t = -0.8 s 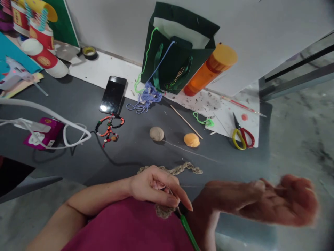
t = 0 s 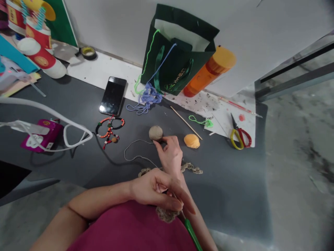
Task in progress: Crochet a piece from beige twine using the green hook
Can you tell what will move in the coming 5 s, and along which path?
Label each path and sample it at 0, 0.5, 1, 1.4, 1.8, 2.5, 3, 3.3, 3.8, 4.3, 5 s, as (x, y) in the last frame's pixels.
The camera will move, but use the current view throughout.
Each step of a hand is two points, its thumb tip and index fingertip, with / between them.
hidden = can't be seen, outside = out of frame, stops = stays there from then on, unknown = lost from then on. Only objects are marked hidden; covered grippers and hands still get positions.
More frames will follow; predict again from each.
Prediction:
green crochet hook: (192, 233) (192, 230) (191, 231) (192, 228) (192, 229) (192, 225) (196, 222) (188, 169) (189, 159) (194, 165) (209, 167)
beige crocheted piece: (168, 211) (167, 209) (166, 210) (168, 208) (166, 208) (167, 206) (167, 199) (161, 169) (167, 167) (170, 166) (170, 167)
ball of beige twine: (156, 133) (160, 126) (155, 126) (155, 129) (155, 128) (162, 122) (153, 123) stops
left hand: (185, 211)/(191, 219) (186, 209)/(190, 215) (183, 210)/(192, 213) (186, 206)/(193, 208) (185, 207)/(193, 211) (187, 205)/(197, 210) (184, 195)/(186, 200) (168, 155)/(168, 149) (171, 157)/(168, 136) (174, 161)/(160, 129) (172, 158)/(166, 133)
right hand: (158, 140)/(160, 140) (160, 140)/(154, 133) (165, 139)/(165, 142) (160, 147)/(162, 153) (160, 145)/(155, 154) (219, 190)/(197, 195) (206, 142)/(194, 150) (168, 168)/(170, 146) (173, 155)/(175, 154) (176, 155)/(180, 156) (185, 161)/(185, 159)

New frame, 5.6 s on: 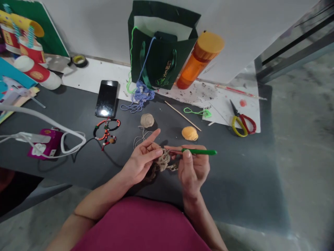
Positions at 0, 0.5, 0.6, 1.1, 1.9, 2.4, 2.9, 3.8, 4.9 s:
green crochet hook: (198, 151) (189, 154) (186, 158) (198, 154) (192, 151) (186, 154) (193, 155) (188, 150) (192, 148)
left hand: (164, 150)/(161, 131) (166, 154)/(162, 133) (167, 155)/(161, 132) (167, 154)/(164, 134) (166, 152)/(166, 138) (166, 154)/(159, 130) (165, 153)/(161, 132) (167, 154)/(161, 131) (167, 155)/(165, 135)
right hand: (184, 151)/(181, 149) (171, 152)/(170, 150) (169, 153)/(167, 150) (180, 150)/(179, 148) (177, 150)/(175, 149) (170, 152)/(169, 151) (176, 152)/(175, 150) (176, 148)/(175, 148) (181, 148)/(179, 147)

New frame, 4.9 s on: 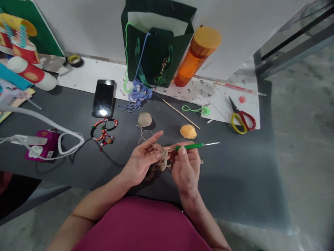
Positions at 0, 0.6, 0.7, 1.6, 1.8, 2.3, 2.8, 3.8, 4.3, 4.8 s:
green crochet hook: (190, 146) (185, 158) (190, 154) (178, 167) (187, 156) (192, 145) (193, 146) (178, 151) (179, 152) (181, 149)
beige crocheted piece: (164, 161) (165, 162) (163, 161) (159, 163) (161, 162) (157, 162) (157, 163) (161, 162) (163, 160) (166, 159)
left hand: (164, 154)/(162, 134) (164, 153)/(160, 131) (163, 153)/(158, 129) (163, 151)/(159, 131) (163, 152)/(160, 132) (163, 154)/(165, 137) (162, 154)/(166, 139) (163, 152)/(155, 128) (164, 151)/(156, 130) (165, 152)/(163, 136)
right hand: (179, 146)/(177, 146) (171, 152)/(170, 150) (174, 151)/(173, 149) (163, 154)/(161, 153) (172, 152)/(169, 150) (183, 146)/(177, 147) (184, 146)/(178, 148) (165, 148)/(163, 146) (167, 148)/(165, 146) (169, 146)/(167, 145)

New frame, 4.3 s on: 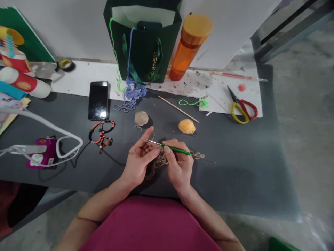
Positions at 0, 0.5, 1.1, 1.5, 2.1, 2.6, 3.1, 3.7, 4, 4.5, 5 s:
green crochet hook: (176, 149) (178, 146) (180, 147) (180, 147) (180, 147) (179, 147) (178, 152) (193, 147) (195, 148) (181, 146) (196, 152)
left hand: (161, 150)/(152, 128) (162, 151)/(160, 134) (166, 156)/(160, 131) (164, 154)/(161, 132) (164, 155)/(161, 132) (165, 156)/(159, 131) (164, 153)/(155, 128) (157, 147)/(155, 129) (159, 151)/(155, 128) (162, 159)/(152, 126) (159, 151)/(152, 125)
right hand: (164, 147)/(162, 145) (166, 144)/(164, 143) (167, 146)/(165, 143) (167, 146)/(165, 143) (167, 146)/(165, 144) (167, 146)/(164, 145) (166, 147)/(167, 146) (179, 149)/(176, 148) (181, 149)/(179, 148) (173, 149)/(171, 148) (181, 151)/(177, 149)

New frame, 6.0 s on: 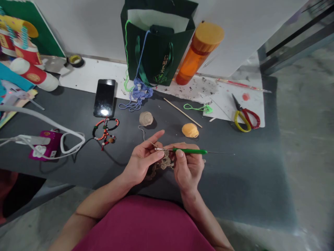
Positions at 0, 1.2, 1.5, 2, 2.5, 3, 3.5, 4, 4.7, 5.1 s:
green crochet hook: (190, 151) (188, 152) (181, 161) (195, 145) (182, 160) (199, 149) (196, 160) (192, 151) (200, 153) (186, 153)
left hand: (166, 153)/(163, 133) (167, 154)/(165, 136) (165, 151)/(163, 131) (164, 150)/(165, 137) (166, 155)/(155, 127) (163, 150)/(162, 131) (164, 151)/(162, 130) (166, 153)/(164, 135) (164, 150)/(161, 131) (167, 154)/(165, 135)
right hand: (176, 150)/(172, 149) (174, 150)/(172, 147) (167, 153)/(166, 151) (185, 144)/(181, 146) (170, 153)/(173, 151) (187, 148)/(182, 149) (179, 154)/(179, 151) (178, 149)/(175, 149) (186, 151)/(183, 149) (173, 151)/(170, 149)

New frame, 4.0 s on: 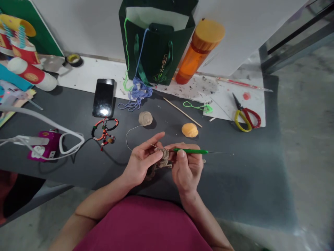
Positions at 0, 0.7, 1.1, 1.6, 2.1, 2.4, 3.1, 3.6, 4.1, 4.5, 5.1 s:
green crochet hook: (192, 151) (199, 153) (185, 154) (191, 154) (183, 145) (183, 145) (182, 149) (193, 145) (193, 143) (197, 162) (199, 157)
left hand: (165, 154)/(164, 135) (163, 150)/(161, 131) (167, 155)/(165, 135) (164, 152)/(162, 131) (165, 156)/(166, 138) (169, 158)/(161, 130) (167, 153)/(162, 130) (164, 156)/(159, 128) (164, 152)/(160, 129) (163, 152)/(156, 127) (163, 150)/(158, 128)
right hand: (178, 149)/(175, 150) (185, 151)/(183, 150) (173, 151)/(169, 149) (176, 151)/(174, 149) (178, 145)/(173, 147) (175, 145)/(172, 145) (170, 147)/(169, 147) (182, 147)/(180, 147) (185, 145)/(182, 145) (181, 157)/(180, 154) (183, 154)/(183, 151)

